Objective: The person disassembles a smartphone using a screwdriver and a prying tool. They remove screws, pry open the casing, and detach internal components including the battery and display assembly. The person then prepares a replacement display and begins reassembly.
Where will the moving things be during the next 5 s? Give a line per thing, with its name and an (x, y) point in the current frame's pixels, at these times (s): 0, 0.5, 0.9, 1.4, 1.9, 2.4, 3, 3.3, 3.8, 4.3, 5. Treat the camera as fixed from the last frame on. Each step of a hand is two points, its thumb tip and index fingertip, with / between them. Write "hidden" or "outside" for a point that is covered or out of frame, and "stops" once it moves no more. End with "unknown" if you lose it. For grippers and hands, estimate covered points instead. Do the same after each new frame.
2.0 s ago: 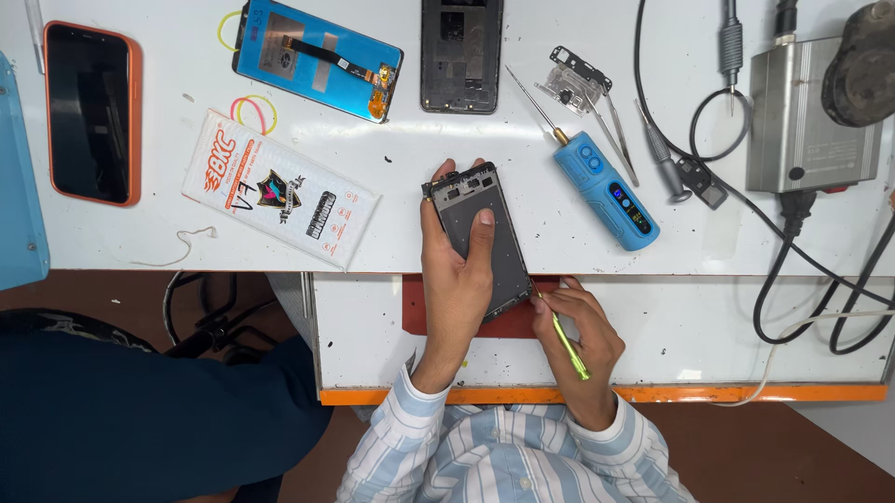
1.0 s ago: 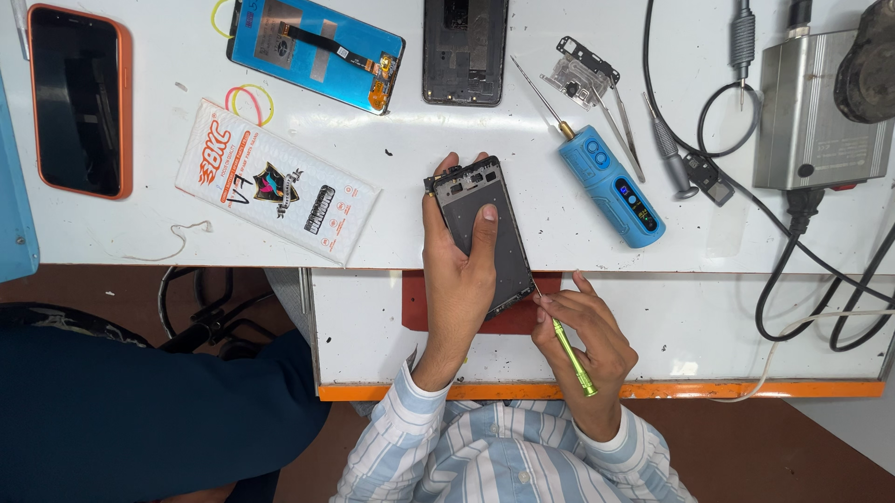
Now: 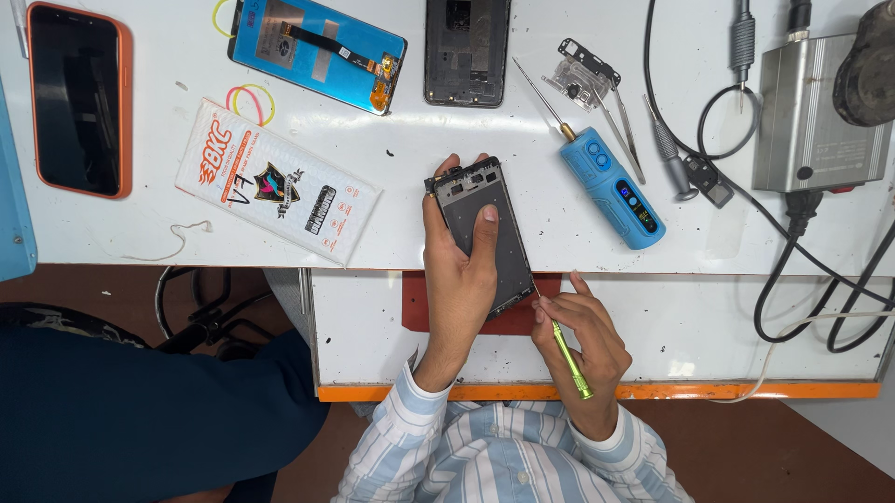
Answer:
green precision screwdriver: (566, 352) (563, 346) (565, 347) (559, 336) (555, 323) (559, 337) (560, 338) (560, 339) (554, 330) (553, 326) (548, 310)
right hand: (538, 312)/(541, 302) (535, 305)/(539, 294) (536, 306)/(539, 296) (531, 296)/(532, 286) (527, 289)/(529, 276) (531, 297)/(532, 288) (533, 296)/(534, 287) (533, 297)/(536, 288) (528, 289)/(530, 279) (528, 286)/(530, 276) (523, 271)/(524, 261)

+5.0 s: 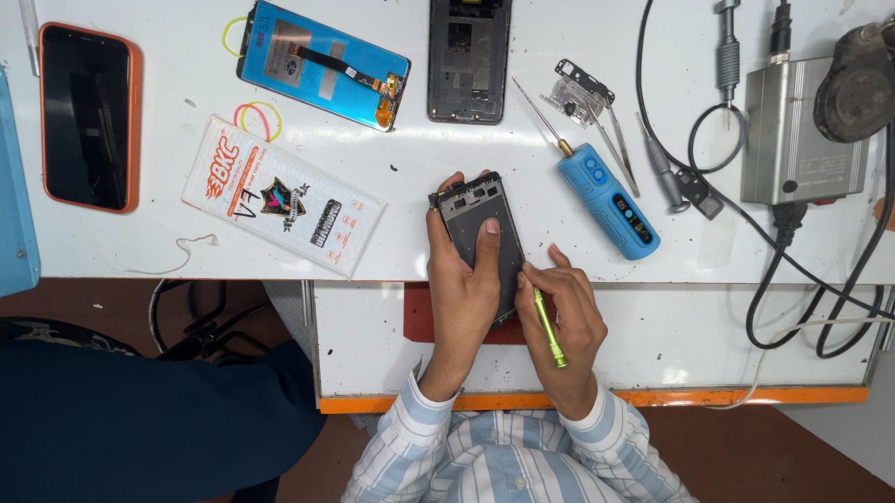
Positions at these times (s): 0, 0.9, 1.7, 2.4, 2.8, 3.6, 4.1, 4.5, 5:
green precision screwdriver: (547, 321) (550, 327) (546, 326) (545, 315) (539, 299) (536, 307) (535, 300) (534, 295) (534, 291)
right hand: (521, 282)/(523, 273) (527, 286)/(530, 282) (522, 284)/(525, 278) (519, 272)/(521, 266) (514, 260)/(516, 256) (511, 260)/(515, 257) (513, 259)/(517, 254) (511, 254)/(515, 249) (509, 250)/(513, 245)

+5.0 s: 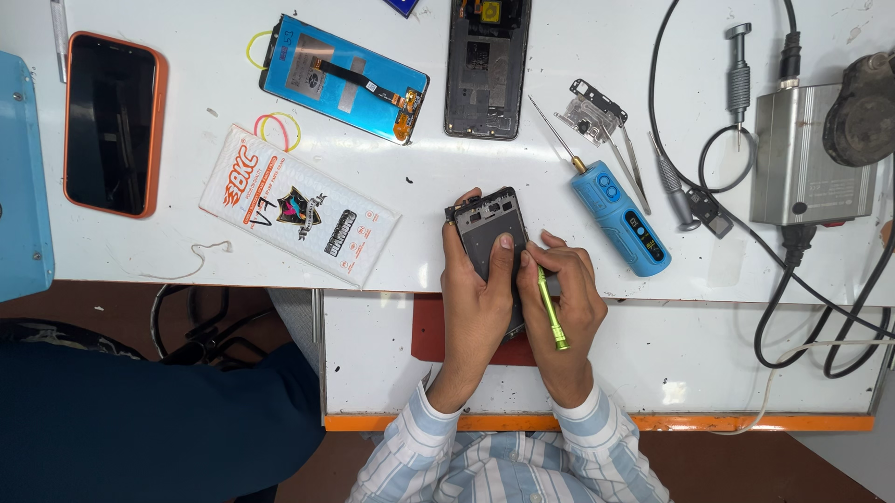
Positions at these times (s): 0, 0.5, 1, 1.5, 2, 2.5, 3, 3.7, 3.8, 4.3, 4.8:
dark gray smartphone chassis: (495, 263) (496, 263) (496, 263) (497, 263) (495, 262) (496, 262) (496, 263) (507, 283) (504, 295) (471, 321) (466, 321)
green precision screwdriver: (548, 302) (546, 293) (544, 298) (545, 296) (543, 290) (544, 280) (543, 264) (615, 293) (623, 312) (590, 344) (604, 348)
left hand: (505, 237)/(480, 200) (503, 236)/(481, 201) (503, 237)/(481, 200) (504, 235)/(481, 198) (504, 235)/(482, 198) (504, 236)/(485, 199) (503, 237)/(483, 200) (523, 251)/(516, 207) (523, 265)/(525, 223) (500, 293)/(499, 235) (494, 296)/(499, 243)
right hand: (524, 260)/(528, 256) (521, 253)/(524, 246) (519, 252)/(524, 252) (522, 250)/(528, 247) (521, 247)/(524, 240) (520, 239)/(523, 231) (517, 225)/(520, 216) (577, 254)/(580, 249) (594, 276)/(587, 267) (570, 317)/(579, 305) (579, 327)/(570, 333)

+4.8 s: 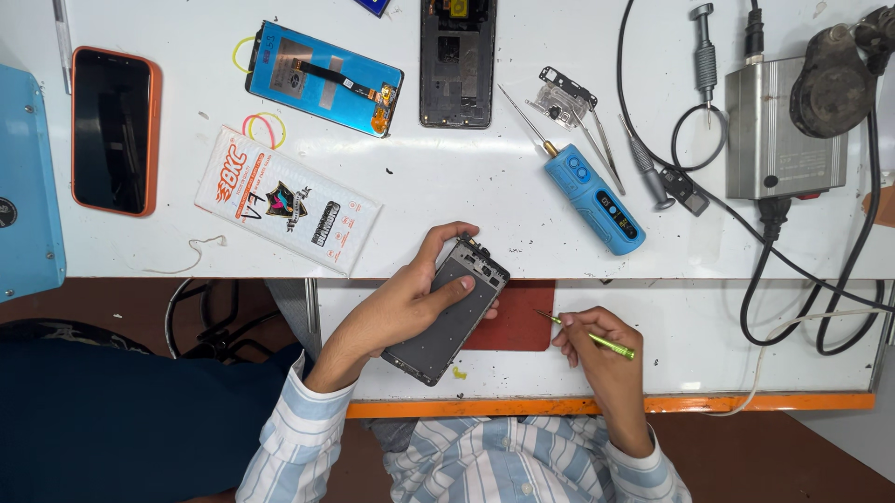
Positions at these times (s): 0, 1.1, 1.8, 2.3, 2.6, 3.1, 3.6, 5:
green precision screwdriver: (593, 337) (552, 342) (548, 334) (538, 327) (535, 324) (517, 307) (515, 301) (521, 295)
right hand: (567, 317)/(559, 323) (523, 310)/(526, 309) (516, 306)/(522, 297) (509, 300)/(513, 290) (506, 295)/(510, 287) (492, 281)/(496, 274) (485, 274)/(488, 265) (488, 270)/(491, 260)

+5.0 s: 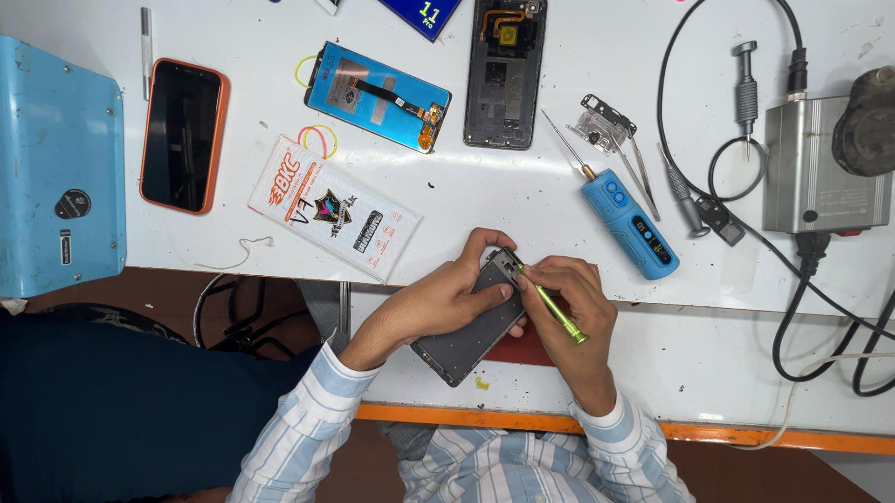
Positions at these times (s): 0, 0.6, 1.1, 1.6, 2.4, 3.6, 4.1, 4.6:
dark gray smartphone chassis: (474, 316) (474, 317) (474, 318) (475, 321) (479, 320) (498, 327) (499, 329) (487, 290)
green precision screwdriver: (554, 309) (555, 313) (560, 335) (552, 349) (558, 361) (543, 264) stops
left hand: (509, 288)/(508, 246) (508, 292)/(505, 249) (508, 291)/(509, 250) (505, 291)/(507, 251) (508, 292)/(510, 253) (509, 295)/(498, 261) (507, 298)/(494, 264) (485, 256)/(462, 218)
right hand: (522, 282)/(525, 273) (524, 285)/(527, 278) (535, 305)/(541, 299) (530, 315)/(540, 311) (544, 327)/(551, 323) (593, 343)/(586, 320) (611, 312)/(632, 296) (629, 383)/(622, 378)

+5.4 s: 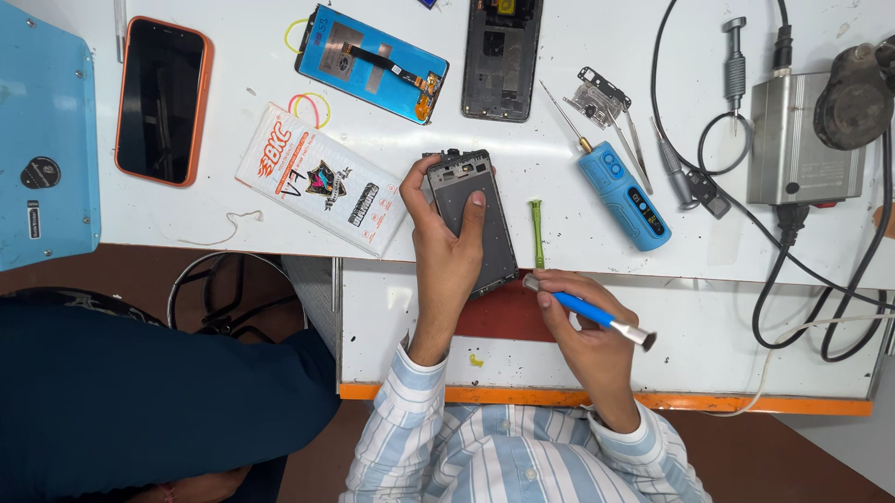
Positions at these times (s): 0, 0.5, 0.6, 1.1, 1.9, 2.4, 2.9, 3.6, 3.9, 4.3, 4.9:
dark gray smartphone chassis: (473, 225) (470, 219) (471, 219) (470, 216) (468, 219) (468, 221) (469, 221) (471, 223) (471, 221) (473, 223) (475, 248)
blue double-ended brush: (587, 310) (559, 321) (555, 323) (548, 327) (534, 302) (523, 259) (526, 271) (512, 209) (517, 207) (522, 204) (624, 241)
left hand: (477, 193)/(436, 159) (473, 191)/(433, 155) (474, 190)/(433, 153) (474, 190)/(438, 150) (473, 193)/(441, 153) (474, 192)/(440, 152) (476, 191)/(442, 152) (476, 192)/(443, 153) (474, 194)/(442, 155) (474, 196)/(442, 156) (486, 217)/(461, 170)
right hand: (539, 295)/(542, 278) (525, 298)/(531, 286) (523, 301)/(528, 287) (518, 300)/(521, 290) (509, 274)/(512, 260) (501, 241)/(500, 221) (496, 245)/(495, 226) (483, 190)/(485, 171) (485, 188)/(489, 171) (491, 182)/(493, 168) (586, 214)/(593, 206)

